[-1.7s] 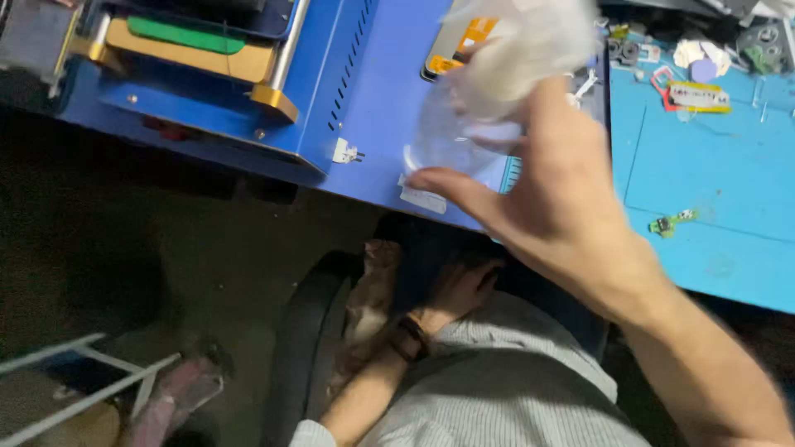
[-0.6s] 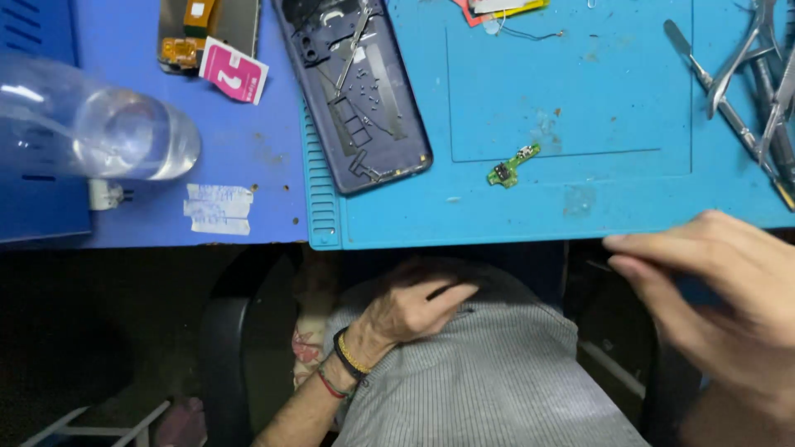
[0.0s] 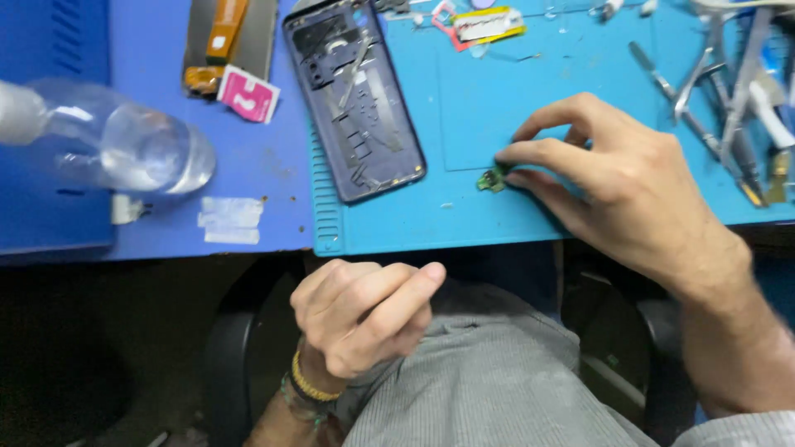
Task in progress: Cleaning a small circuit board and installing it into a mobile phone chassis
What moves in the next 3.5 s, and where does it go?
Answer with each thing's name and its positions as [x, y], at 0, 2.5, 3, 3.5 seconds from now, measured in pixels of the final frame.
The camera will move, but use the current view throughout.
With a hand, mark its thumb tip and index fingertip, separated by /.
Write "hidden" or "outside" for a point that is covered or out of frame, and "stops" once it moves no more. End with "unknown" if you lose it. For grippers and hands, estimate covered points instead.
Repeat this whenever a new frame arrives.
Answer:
small green circuit board: [496, 178] [582, 72] stops
grey cleaning rag: hidden hidden outside [602, 221]
left hand: [409, 280]/[438, 271] outside outside [688, 237]/[734, 257]

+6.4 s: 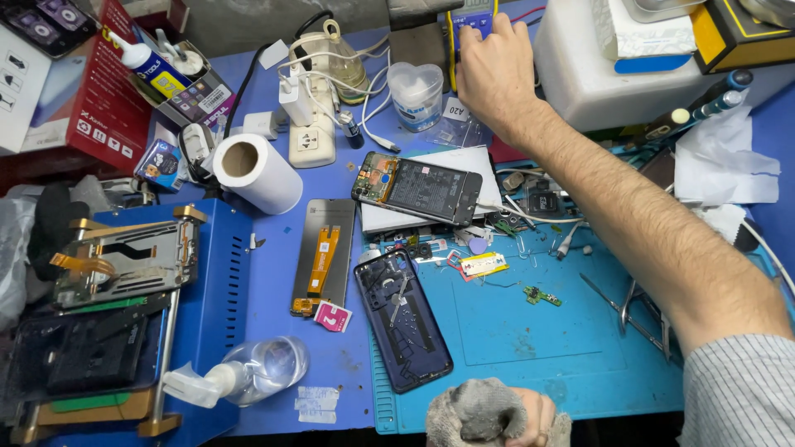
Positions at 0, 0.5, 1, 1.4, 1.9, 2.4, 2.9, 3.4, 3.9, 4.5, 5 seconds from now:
grey cleaning rag: [484, 416] outside outside outside [600, 444] outside outside [666, 444] [484, 306] [490, 309] [521, 407]
left hand: [488, 435]/[501, 437] [475, 419]/[513, 436] outside [527, 427]/[525, 399] outside/[580, 383] outside/[602, 393] outside/[613, 406] outside [410, 409]/[420, 401] [371, 385]/[384, 400] [431, 418]/[424, 417]
right hand: [463, 59]/[474, 52] [513, 189]/[511, 166] outside outside outside/[593, 439] outside outside outside/[622, 405] [491, 324]/[505, 309] [495, 326]/[516, 317] [552, 416]/[531, 416]

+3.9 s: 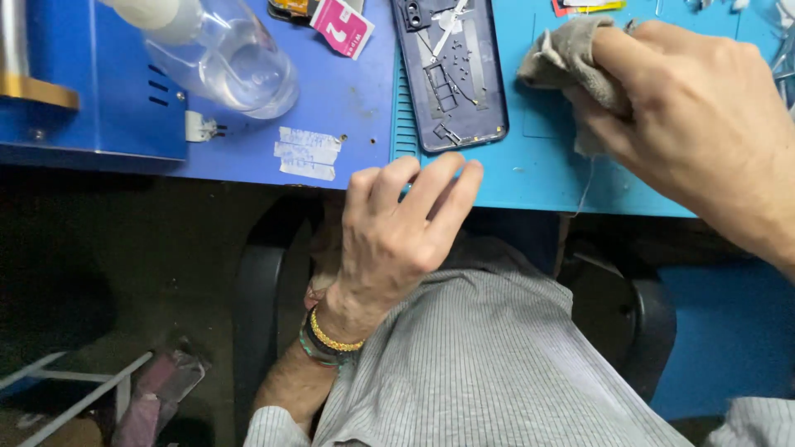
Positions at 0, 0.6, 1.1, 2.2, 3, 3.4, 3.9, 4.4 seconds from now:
grey cleaning rag: [574, 68] [580, 75] [569, 209] [632, 205] [606, 197] [632, 159] [734, 352] [682, 168]
left hand: [461, 174]/[474, 168] [412, 130]/[423, 158] [476, 197]/[468, 193] [476, 192]/[467, 195] [485, 196]/[480, 192] [478, 198]/[476, 193] [490, 201]/[484, 198] [491, 199]/[485, 200]
right hand: [573, 97]/[607, 75] [580, 101]/[613, 92] [613, 219]/[578, 220] [690, 236]/[649, 202] [660, 230]/[607, 214] [715, 225]/[655, 192] [758, 316]/[725, 311] [694, 243]/[706, 230]

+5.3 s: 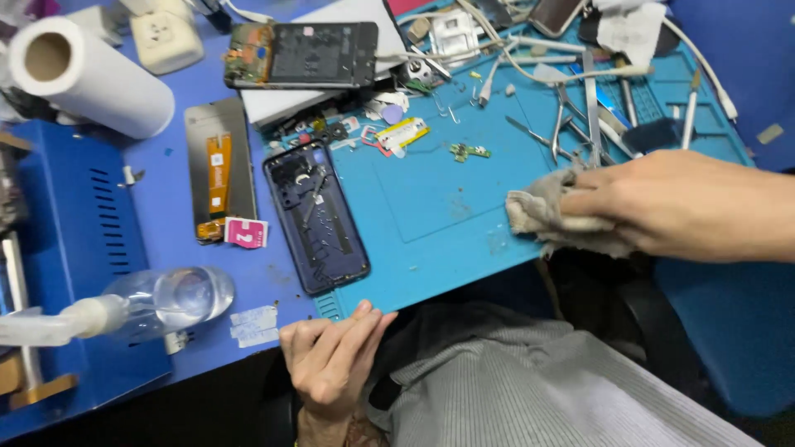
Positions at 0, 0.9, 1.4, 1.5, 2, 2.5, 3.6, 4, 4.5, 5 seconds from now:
small green circuit board: [468, 151] [468, 151] [468, 151] [468, 151] [468, 151] [468, 151] [478, 209] [460, 221] stops
grey cleaning rag: [556, 214] [667, 413] [520, 261] [494, 234] [419, 264] [703, 87] hidden hidden hidden hidden
left hand: [388, 310]/[377, 311] [388, 308]/[374, 309] [389, 312]/[374, 312] [389, 311]/[375, 312] [387, 314]/[375, 313] [456, 250]/[439, 242] [431, 230]/[431, 209] [394, 239]/[416, 222] [359, 248]/[413, 222] [377, 247]/[411, 221]
right hand: [611, 250]/[586, 257] [601, 295]/[545, 284] unknown

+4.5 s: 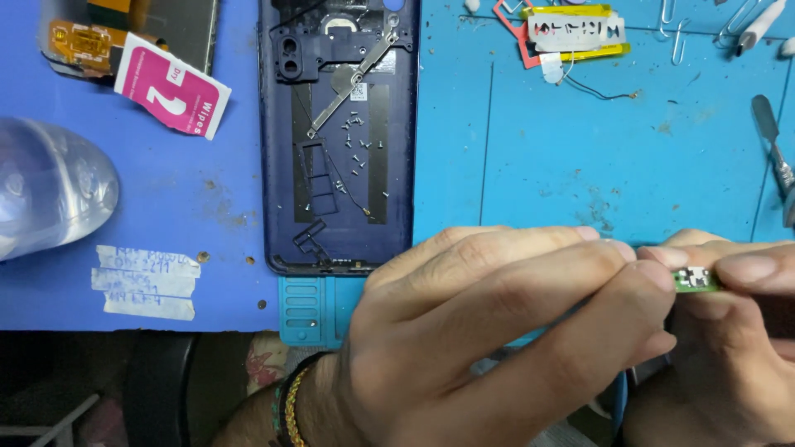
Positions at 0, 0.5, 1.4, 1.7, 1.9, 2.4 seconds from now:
small green circuit board: [692, 279] [693, 282] [670, 288] [665, 286] [666, 259] [779, 300]
left hand: [620, 409]/[665, 292] [609, 371]/[660, 286] [622, 305]/[639, 232] [632, 281]/[643, 204] [634, 280]/[641, 200] [691, 349]/[718, 267]
right hand: [699, 288]/[740, 277] [710, 302]/[735, 276] [707, 304]/[722, 279] [699, 297]/[720, 281] [686, 306]/[714, 291] [710, 379]/[721, 324]

